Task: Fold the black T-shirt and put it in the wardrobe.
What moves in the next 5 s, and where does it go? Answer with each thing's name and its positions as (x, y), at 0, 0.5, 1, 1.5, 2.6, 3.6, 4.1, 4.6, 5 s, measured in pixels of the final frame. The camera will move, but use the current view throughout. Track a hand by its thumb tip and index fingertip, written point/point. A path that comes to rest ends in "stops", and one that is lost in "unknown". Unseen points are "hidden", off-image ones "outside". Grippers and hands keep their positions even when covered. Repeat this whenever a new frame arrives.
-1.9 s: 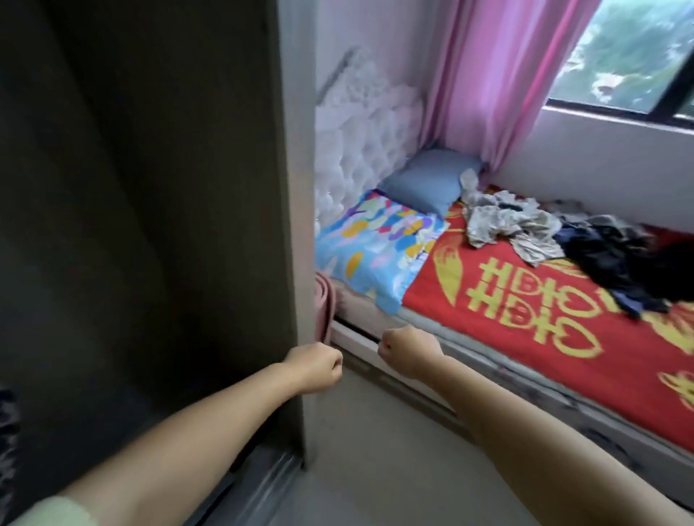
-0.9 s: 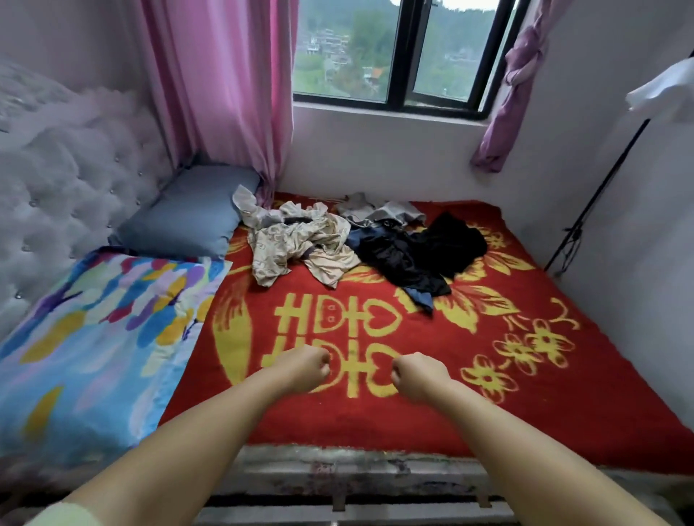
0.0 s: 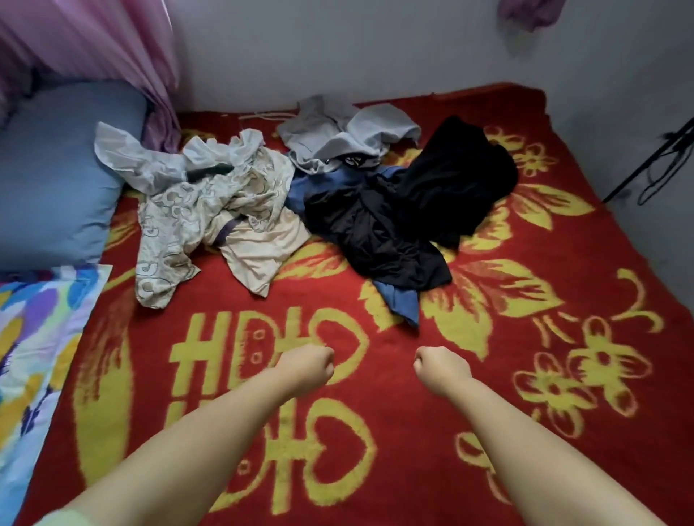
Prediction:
black T-shirt: (374, 230) (374, 230) (376, 228) (382, 276) (317, 256) (383, 207) (246, 352) (269, 351) (268, 325)
left hand: (328, 357)/(327, 363) (382, 276)/(377, 253) (372, 244)/(369, 246) (361, 278)/(352, 296) (57, 127)/(76, 134) outside (169, 39)/(139, 2) (134, 110)/(154, 19) (153, 110)/(141, 126)
right hand: (418, 355)/(417, 361) (412, 339)/(416, 337) (414, 339)/(416, 336) (403, 329)/(424, 300) (531, 2)/(497, 23) outside (217, 307)/(209, 279) (169, 128)/(179, 177) (226, 263)/(239, 194)

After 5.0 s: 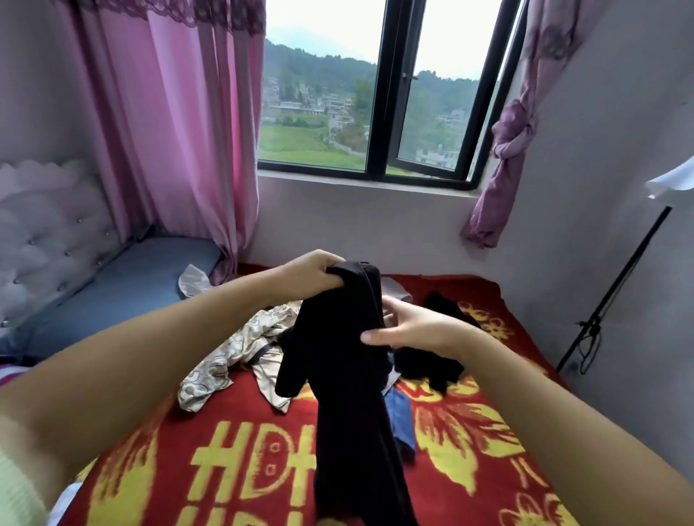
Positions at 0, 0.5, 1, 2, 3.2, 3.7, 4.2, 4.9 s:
black T-shirt: (349, 380) (328, 358) (345, 387) (377, 384) (347, 362) (353, 359) (359, 346) (294, 336)
left hand: (340, 283)/(346, 289) (286, 220)/(300, 225) (213, 221)/(208, 230) (362, 307)/(371, 310) (279, 208)/(277, 228) (358, 226)/(370, 229) (351, 217)/(356, 211) (239, 198)/(244, 208)
right hand: (361, 334)/(358, 313) (381, 293)/(369, 309) (430, 308)/(418, 313) (444, 265)/(421, 259) (455, 225)/(456, 248) (355, 254)/(354, 238) (399, 262)/(381, 253) (377, 298)/(380, 256)

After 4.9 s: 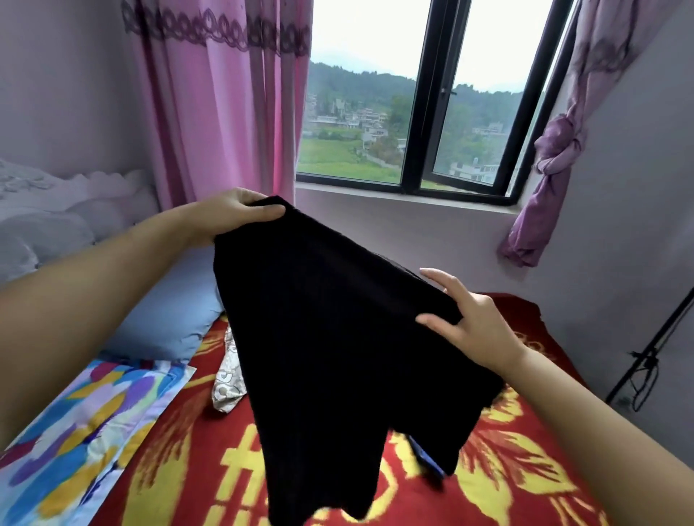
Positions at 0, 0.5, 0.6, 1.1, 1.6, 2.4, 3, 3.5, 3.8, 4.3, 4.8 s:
black T-shirt: (331, 347) (322, 338) (313, 341) (320, 254) (321, 444) outside (333, 525) (327, 513) (325, 511) (327, 466) (329, 455)
left hand: (286, 212)/(289, 221) (264, 232)/(264, 240) (266, 235)/(262, 241) (266, 172)/(256, 174) (258, 510)/(266, 507) outside outside outside outside (274, 509)/(282, 507) outside/(313, 516)
right hand: (414, 315)/(419, 272) (454, 339)/(464, 347) (439, 320)/(443, 327) (441, 242)/(433, 239) (460, 470)/(434, 461) outside outside outside outside (370, 505)/(357, 500) outside/(345, 520)

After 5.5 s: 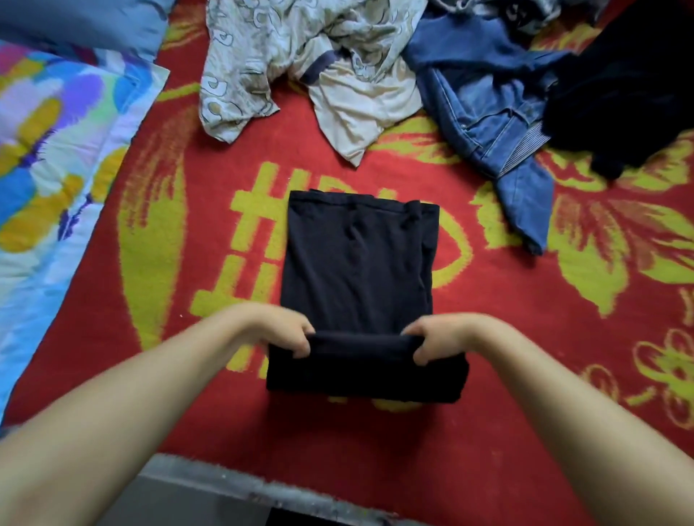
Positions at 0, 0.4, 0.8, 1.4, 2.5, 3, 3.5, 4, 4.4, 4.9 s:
black T-shirt: (361, 298) (358, 273) (362, 276) (362, 311) (351, 289) (354, 278) (320, 322) outside hidden hidden
left hand: (297, 356)/(308, 361) (324, 265)/(319, 239) (326, 324)/(320, 291) (299, 380)/(341, 352) (299, 290)/(287, 258) (309, 319)/(331, 280) (231, 375)/(269, 302) outside unknown
right hand: (417, 360)/(401, 355) (383, 275)/(387, 249) (401, 302)/(408, 271) (421, 379)/(378, 359) (426, 287)/(430, 259) (401, 306)/(377, 272) (416, 330)/(348, 282) outside unknown

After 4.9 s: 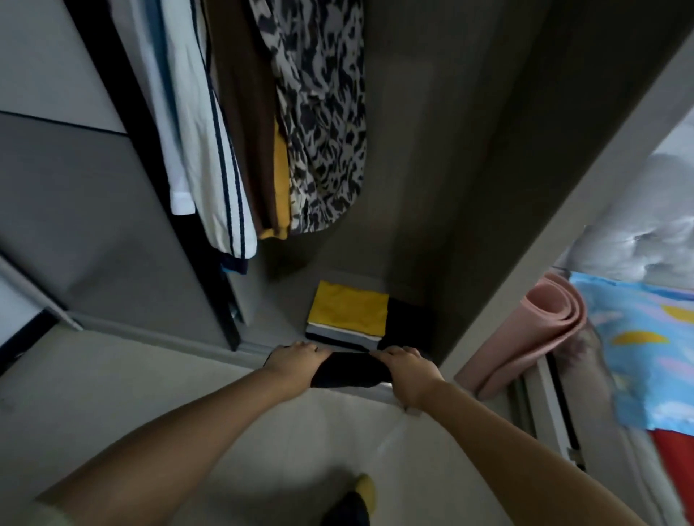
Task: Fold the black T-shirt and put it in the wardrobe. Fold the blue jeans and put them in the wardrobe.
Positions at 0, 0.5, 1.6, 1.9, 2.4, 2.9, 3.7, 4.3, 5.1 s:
black T-shirt: (350, 369) (352, 285) (349, 300) (349, 303) (349, 303) (349, 303) hidden hidden hidden
left hand: (309, 368)/(332, 344) (327, 284)/(340, 273) (335, 305)/(343, 290) (353, 266)/(358, 255) (381, 200)/(387, 189) (436, 250)/(444, 254) outside outside outside
right hand: (394, 376)/(369, 346) (380, 283)/(366, 272) (361, 307)/(360, 295) (368, 265)/(368, 263) (404, 202)/(405, 206) (476, 279)/(477, 287) outside unknown

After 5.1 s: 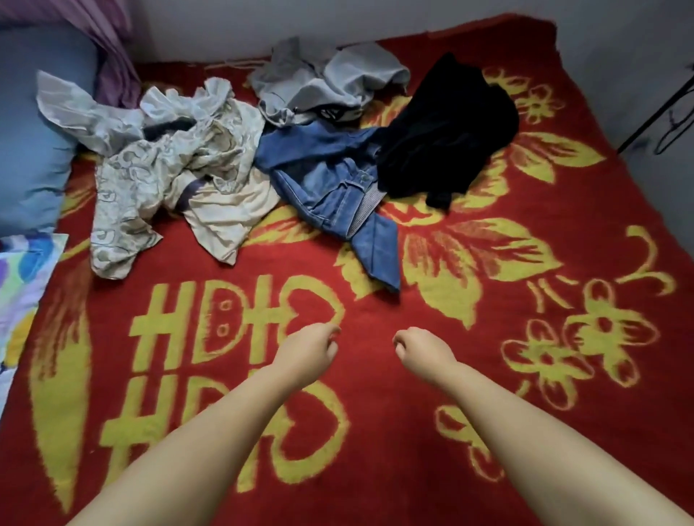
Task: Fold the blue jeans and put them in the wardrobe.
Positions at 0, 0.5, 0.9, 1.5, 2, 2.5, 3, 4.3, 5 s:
blue jeans: (331, 184) (331, 184) (333, 182) (303, 241) (306, 253) (107, 156) hidden (357, 388) (381, 397)
left hand: (332, 335)/(339, 324) (326, 242)/(337, 215) (326, 214)/(323, 210) (276, 299)/(277, 301) (196, 386)/(205, 346) unknown
right hand: (399, 339)/(393, 340) (376, 318)/(373, 308) (378, 318)/(375, 307) (357, 266)/(338, 288) (369, 225)/(355, 231) outside unknown

